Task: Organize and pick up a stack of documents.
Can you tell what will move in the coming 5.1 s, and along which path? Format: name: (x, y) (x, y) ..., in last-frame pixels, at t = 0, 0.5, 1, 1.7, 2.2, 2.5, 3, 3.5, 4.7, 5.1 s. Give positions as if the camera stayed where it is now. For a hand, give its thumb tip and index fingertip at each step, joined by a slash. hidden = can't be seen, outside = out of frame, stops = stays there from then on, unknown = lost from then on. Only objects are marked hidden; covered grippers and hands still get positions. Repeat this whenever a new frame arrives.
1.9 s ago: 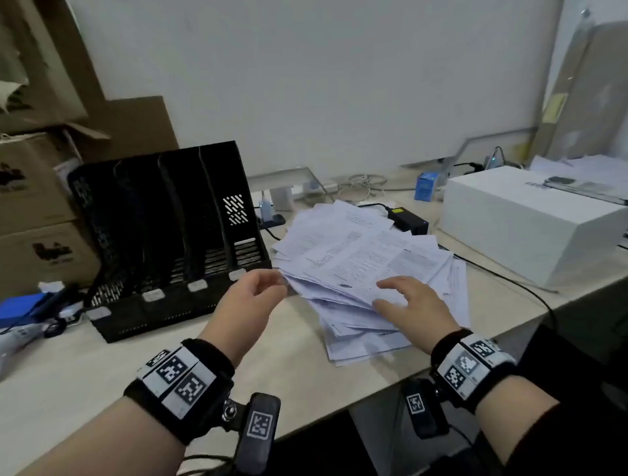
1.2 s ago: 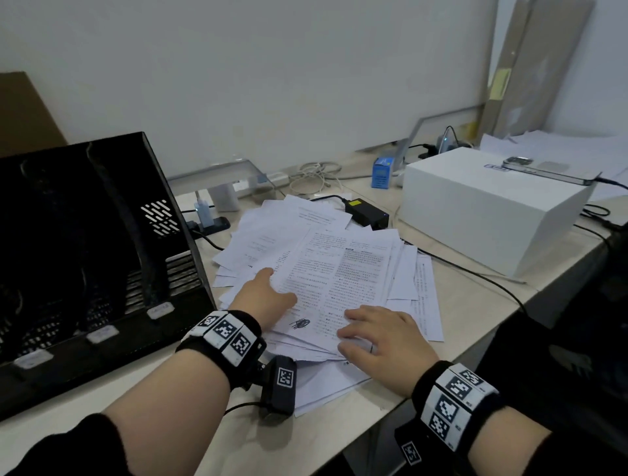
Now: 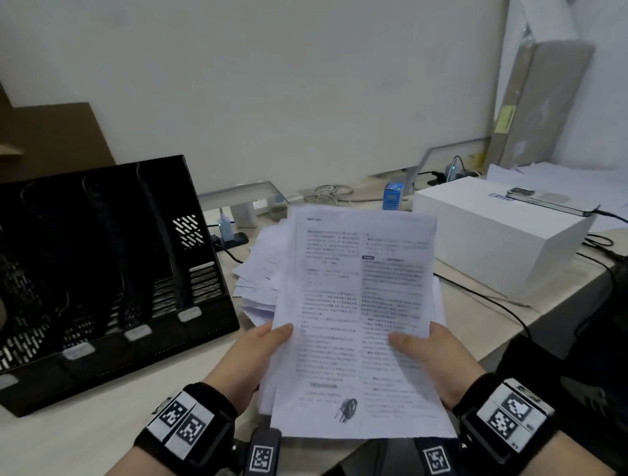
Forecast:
two-column printed paper stack with black scribble: (359, 322) (364, 306) (365, 313) (372, 303) (339, 276) (312, 347) (274, 324) (278, 312) (253, 330) (226, 329)
left hand: (290, 327)/(303, 330) (281, 322)/(290, 319) (270, 318)/(283, 319) (279, 317)/(292, 317) (277, 325)/(275, 308) (276, 352)/(278, 337) (235, 327)/(247, 317) (212, 315)/(233, 308) (220, 362)/(228, 329) (189, 345)/(198, 325)
right hand: (390, 337)/(382, 325) (419, 313)/(408, 313) (418, 327)/(406, 312) (422, 313)/(411, 301) (386, 285)/(374, 278) (346, 320)/(339, 314) (344, 339)/(339, 330) (368, 313)/(353, 320) (298, 355)/(290, 334) (271, 322)/(259, 320)

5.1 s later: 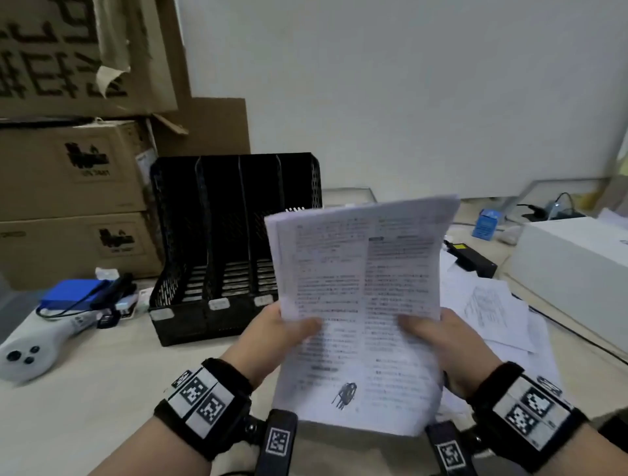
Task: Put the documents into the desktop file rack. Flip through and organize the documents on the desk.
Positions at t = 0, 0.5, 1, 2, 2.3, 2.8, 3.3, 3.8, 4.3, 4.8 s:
two-column printed paper stack with black scribble: (360, 314) (317, 197) (268, 192) (270, 228) stops
paper stack with dense underlined text: hidden hidden (412, 290) (412, 290) (409, 299) (450, 323) (450, 324) (452, 316) (434, 298) (428, 291)
left hand: (321, 320)/(330, 304) (263, 288)/(257, 260) (255, 295)/(257, 261) (406, 315)/(417, 309) (408, 341)/(421, 322) (436, 357)/(456, 355) (406, 321)/(389, 285) (405, 324)/(407, 337) (396, 310)/(401, 317) (397, 313)/(397, 313)
right hand: (395, 318)/(381, 313) (337, 219)/(330, 214) (261, 227)/(274, 204) (497, 340)/(482, 336) (484, 361)/(475, 354) (492, 336)/(475, 351) (500, 350)/(490, 336) (505, 339)/(490, 328) (494, 343)/(484, 335) (494, 340)/(488, 343)

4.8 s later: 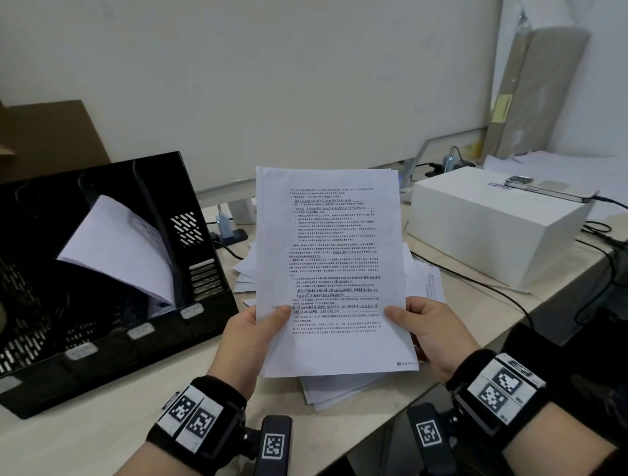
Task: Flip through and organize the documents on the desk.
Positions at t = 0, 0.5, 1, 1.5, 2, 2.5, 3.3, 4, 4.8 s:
paper stack with dense underlined text: (332, 272) (308, 266) (298, 302) (295, 303) (291, 298) (340, 258) (381, 266) (384, 270) (399, 266)
left hand: (287, 307)/(291, 306) (270, 304)/(283, 308) (269, 329)/(278, 321) (265, 335)/(275, 323) (263, 333)/(270, 321) (290, 282)/(306, 290) (303, 285)/(305, 272) (300, 291)/(292, 283) (265, 259)/(267, 255)
right hand: (386, 309)/(382, 313) (399, 293)/(391, 306) (391, 300)/(390, 283) (389, 302)/(387, 281) (413, 290)/(411, 299) (386, 299)/(374, 291) (411, 298)/(404, 289) (418, 300)/(409, 291) (431, 306)/(417, 290)

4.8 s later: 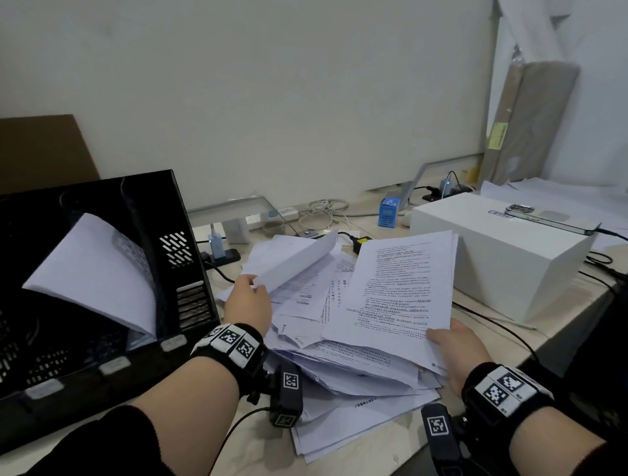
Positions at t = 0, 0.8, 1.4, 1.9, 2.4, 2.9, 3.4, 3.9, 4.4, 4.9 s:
paper stack with dense underlined text: (397, 294) (392, 296) (392, 295) (391, 295) (395, 296) (399, 330) (424, 310) (419, 329) stops
worksheet stack with title and dark section headings: (291, 263) (292, 268) (292, 268) (293, 269) (291, 265) (318, 278) (351, 327) (331, 328) (344, 333) (349, 308)
left hand: (257, 284)/(260, 280) (309, 322)/(298, 293) (317, 318)/(301, 303) (307, 306)/(304, 310) (294, 282)/(293, 299) (271, 308)/(281, 313) (265, 308)/(254, 278) (269, 268)/(279, 261) (279, 253)/(273, 233) (283, 228)/(296, 228)
right hand: (432, 340)/(418, 322) (425, 338)/(416, 325) (424, 337)/(414, 325) (423, 337)/(413, 326) (428, 340)/(416, 326) (442, 355)/(430, 348) (439, 358)/(427, 347) (443, 324)/(455, 299) (384, 325)/(384, 300) (384, 309)/(379, 286)

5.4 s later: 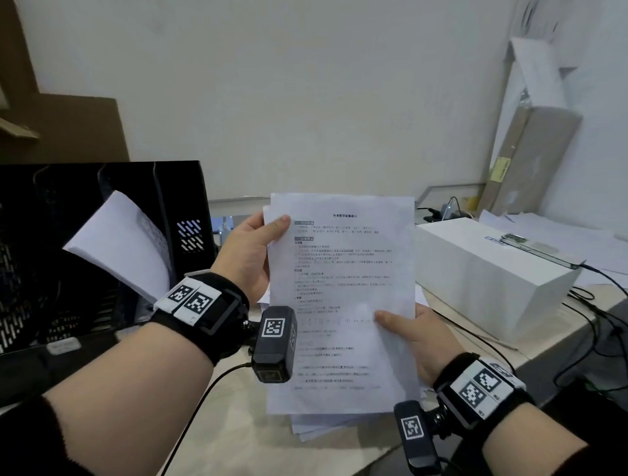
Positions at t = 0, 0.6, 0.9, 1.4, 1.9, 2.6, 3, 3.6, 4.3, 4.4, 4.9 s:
paper stack with dense underlined text: (419, 312) (419, 312) (419, 312) (419, 312) (419, 312) (419, 312) (419, 312) (419, 312) (419, 312) (419, 312) (387, 344)
worksheet stack with title and dark section headings: (341, 302) (386, 303) (388, 325) (375, 327) (374, 324) (347, 332) (345, 331) (334, 330) (278, 300) (288, 310) (295, 333)
left hand: (287, 220)/(294, 216) (279, 293)/(292, 284) (276, 303)/(269, 290) (278, 317)/(273, 294) (301, 348)/(284, 310) (291, 326)/(284, 313) (294, 326)/(303, 321) (285, 315)/(292, 305) (241, 316)/(248, 307) (249, 319)/(256, 312) (258, 339)/(263, 334)
right hand: (374, 315)/(370, 306) (409, 324)/(409, 322) (415, 343)/(410, 337) (408, 350)/(403, 342) (408, 337)/(404, 334) (384, 347)/(379, 340) (383, 343)/(383, 334) (368, 342)/(360, 330) (432, 314)/(425, 322) (430, 331)/(428, 336) (394, 383)/(415, 336)

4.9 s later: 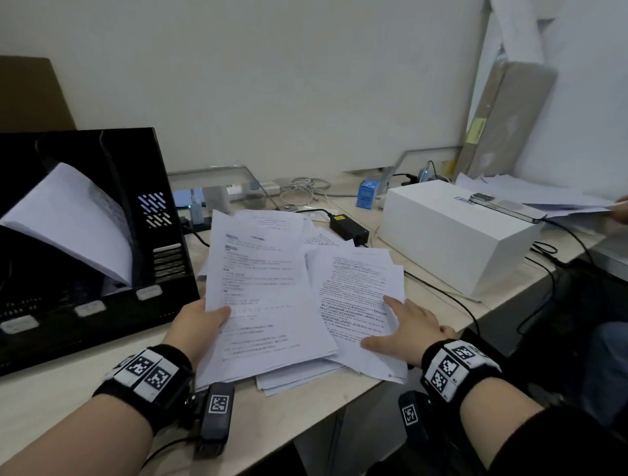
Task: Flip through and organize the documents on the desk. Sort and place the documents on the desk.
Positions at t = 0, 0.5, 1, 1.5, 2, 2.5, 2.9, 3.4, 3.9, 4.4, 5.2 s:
paper stack with dense underlined text: (355, 304) (343, 307) (353, 300) (367, 263) (279, 301) (238, 358) (218, 382) (184, 404) (151, 431) (127, 405) (127, 405)
worksheet stack with title and dark section headings: (263, 299) (263, 301) (259, 300) (253, 312) (135, 423) (101, 455) (54, 456) outside outside stops
left hand: (228, 308)/(234, 303) (228, 311)/(234, 308) (226, 312)/(231, 308) (214, 333)/(221, 327) outside/(36, 475) outside outside outside outside/(151, 444) (281, 418)/(260, 361) (271, 347)/(251, 324)
right hand: (361, 340)/(385, 296) (361, 336)/(387, 291) (396, 312)/(397, 310) (406, 296)/(400, 291) (338, 334)/(330, 329) (293, 400)/(292, 334) (291, 409)/(275, 361) (268, 406)/(250, 374) (236, 397)/(228, 394) (312, 359)/(300, 322) (355, 348)/(342, 328)

